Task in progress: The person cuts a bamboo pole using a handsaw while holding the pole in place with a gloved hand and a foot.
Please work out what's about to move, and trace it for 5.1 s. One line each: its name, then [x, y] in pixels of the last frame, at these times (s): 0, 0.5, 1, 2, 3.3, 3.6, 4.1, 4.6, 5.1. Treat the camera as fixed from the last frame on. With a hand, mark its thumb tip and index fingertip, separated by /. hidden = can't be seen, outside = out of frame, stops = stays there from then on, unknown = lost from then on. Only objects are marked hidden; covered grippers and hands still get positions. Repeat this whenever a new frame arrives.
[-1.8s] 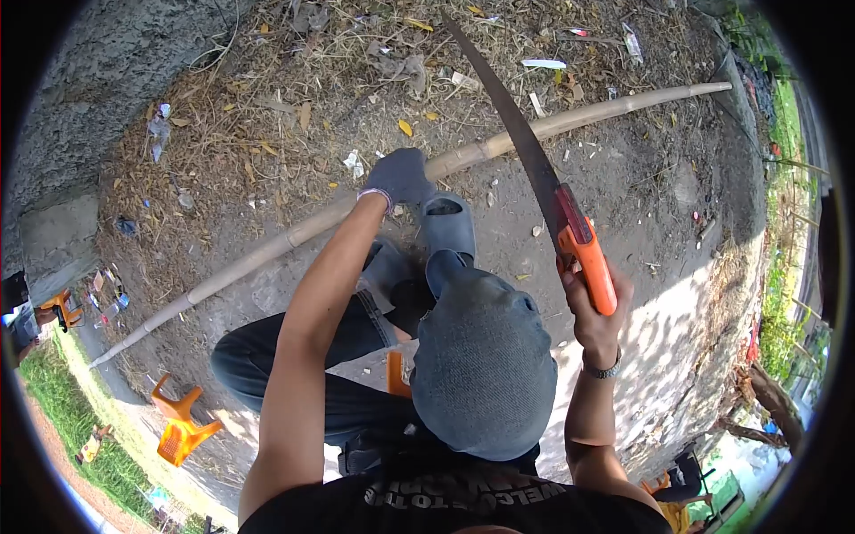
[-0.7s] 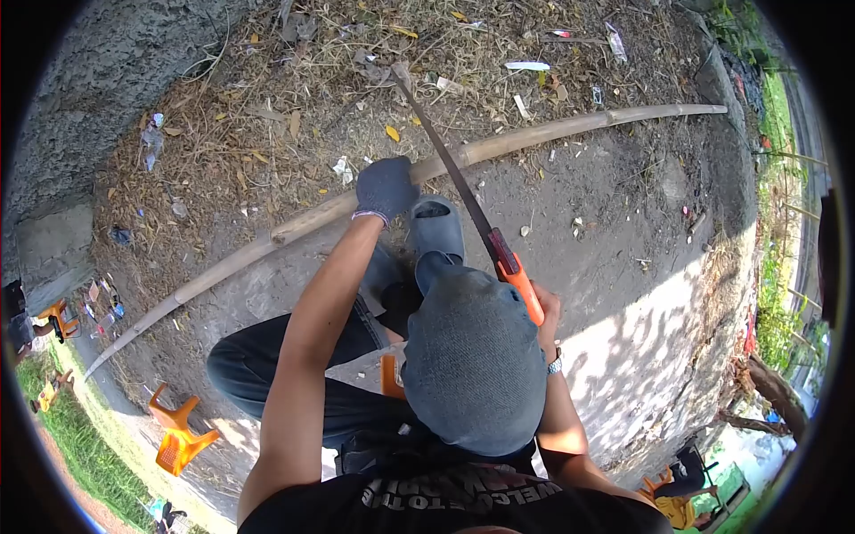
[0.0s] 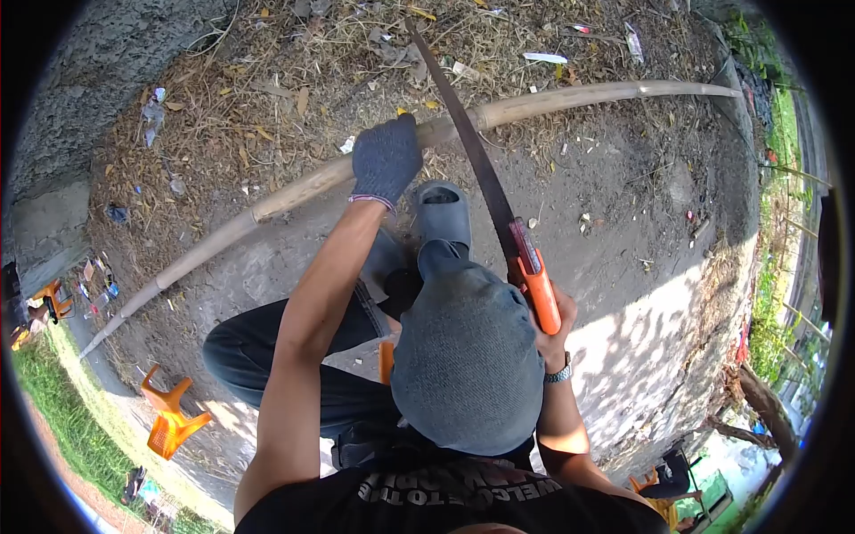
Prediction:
handsaw with orange handle: [496, 200] [486, 190] [489, 201] [482, 191] [478, 206] [482, 208] [473, 195] [473, 198] [458, 156]
long bamboo pole: [390, 148] [388, 145] [392, 153] [372, 158] [371, 162] [371, 163] [375, 163] [373, 161] [380, 160]
right hand: [521, 294]/[523, 285] [510, 276]/[510, 263] [514, 280]/[517, 273] [505, 272]/[504, 259] [506, 296]/[506, 287] [512, 296]/[512, 288] [499, 277]/[502, 274] [501, 283]/[504, 283] [477, 225]/[483, 227]

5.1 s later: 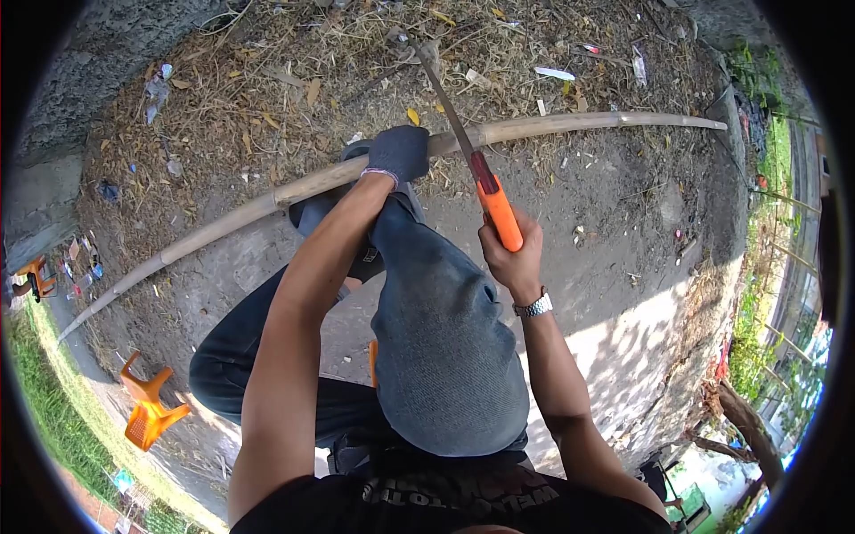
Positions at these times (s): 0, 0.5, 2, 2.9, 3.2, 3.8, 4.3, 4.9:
handsaw with orange handle: [474, 160] [471, 162] [489, 252] [491, 232] [472, 169] [487, 226] [477, 203] [465, 169]
right hand: [487, 228]/[493, 230] [486, 239]/[492, 240] [494, 312]/[497, 309] [499, 310]/[502, 303] [488, 244]/[492, 244] [495, 301]/[494, 284] [484, 273]/[485, 264] [475, 247]/[479, 243]

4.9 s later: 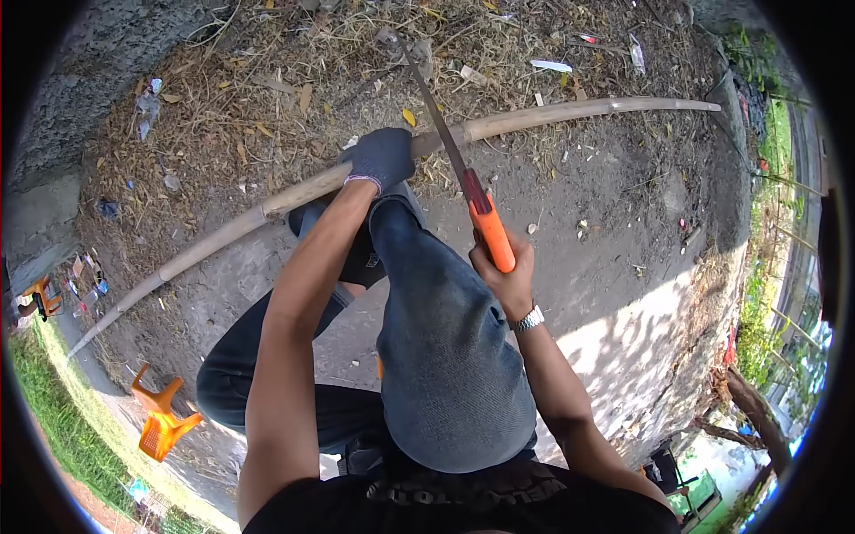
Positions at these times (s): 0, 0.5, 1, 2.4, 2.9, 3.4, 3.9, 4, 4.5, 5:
handsaw with orange handle: [464, 174] [477, 220] [461, 169] [487, 209] [476, 208] [474, 215] [474, 218] [474, 218] [475, 221] [457, 165]
left hand: [404, 155]/[402, 144] [404, 161]/[402, 148] [405, 154]/[401, 143] [409, 172]/[402, 157] stops
right hand: [477, 252]/[480, 249] [486, 290]/[487, 274] [464, 249]/[471, 243] [503, 288]/[506, 280] [492, 285]/[495, 274] [488, 292]/[495, 285] [490, 294]/[497, 288] [490, 294]/[497, 289] [495, 301]/[498, 293] [470, 238]/[474, 234]

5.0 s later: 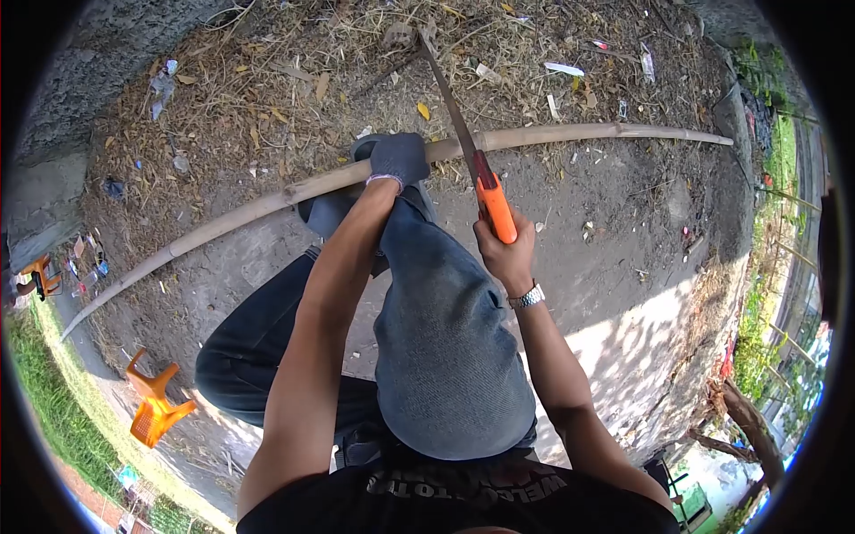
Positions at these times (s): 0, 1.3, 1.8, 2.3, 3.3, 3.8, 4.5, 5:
handsaw with orange handle: [473, 155] [474, 171] [479, 182] [475, 174] [473, 176] [475, 177] [485, 216] [476, 175]
right hand: [483, 227]/[486, 224] [486, 251]/[488, 246] [489, 256]/[493, 254] [486, 246]/[491, 239] [483, 249]/[490, 243] [483, 251]/[490, 245] [496, 292]/[498, 283] [492, 259]/[492, 252]

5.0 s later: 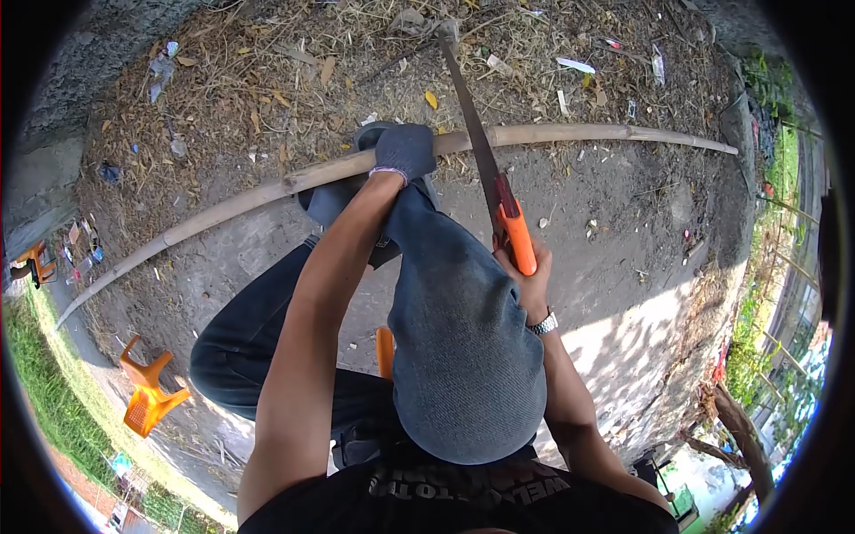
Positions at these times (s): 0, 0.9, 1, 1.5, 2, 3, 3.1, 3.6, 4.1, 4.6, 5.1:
handsaw with orange handle: [488, 168] [488, 155] [491, 164] [488, 150] [487, 148] [485, 146] [487, 160] [486, 158] [487, 178] [476, 140] [475, 214]
left hand: [429, 152]/[422, 143] [429, 154]/[422, 146] [429, 156]/[422, 148] [428, 158]/[424, 148] [431, 160]/[425, 149] [428, 156]/[422, 148] [430, 156]/[424, 147] [423, 152]/[418, 142] [419, 130]/[415, 123] [416, 148]/[412, 142] [411, 140]/[405, 132]
right hand: [500, 255]/[500, 248] [499, 234]/[501, 230] [505, 243]/[506, 239] [504, 225]/[505, 222] [504, 226]/[507, 222] [504, 224]/[506, 219] [504, 239]/[506, 232] [508, 242]/[507, 235] [500, 253]/[503, 248] [497, 214]/[499, 211] [479, 298]/[489, 277]

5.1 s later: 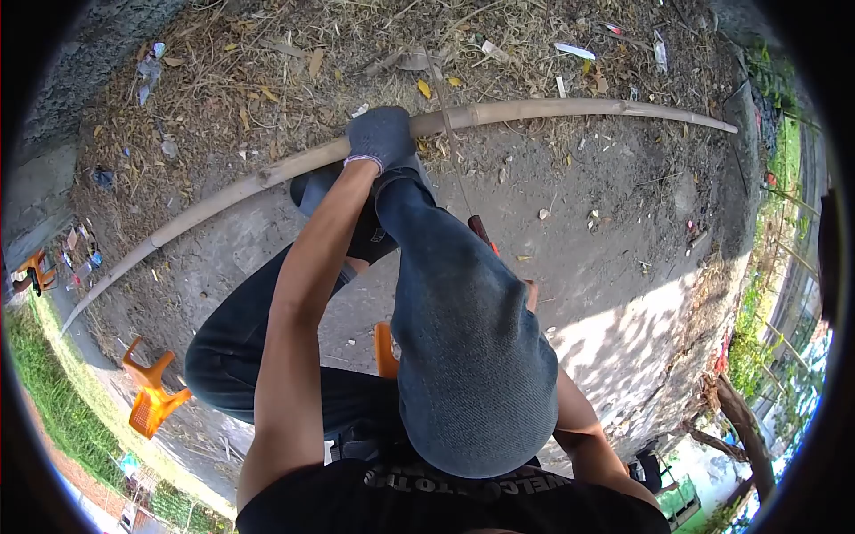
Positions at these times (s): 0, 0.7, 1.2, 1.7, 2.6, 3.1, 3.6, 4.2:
handsaw with orange handle: [470, 208] [559, 167] [495, 195] [482, 186] [482, 203] [461, 125] [561, 143] [482, 185]
long bamboo pole: [381, 138] [379, 137] [376, 141] [374, 128] [374, 128] [375, 137] [378, 155] [373, 148]
right hand: [476, 297]/[486, 274] [562, 268]/[565, 269] [516, 286]/[516, 268] [501, 264]/[507, 261] [498, 296]/[503, 284] [487, 191]/[494, 187] [565, 248]/[573, 249] [498, 275]/[513, 268]

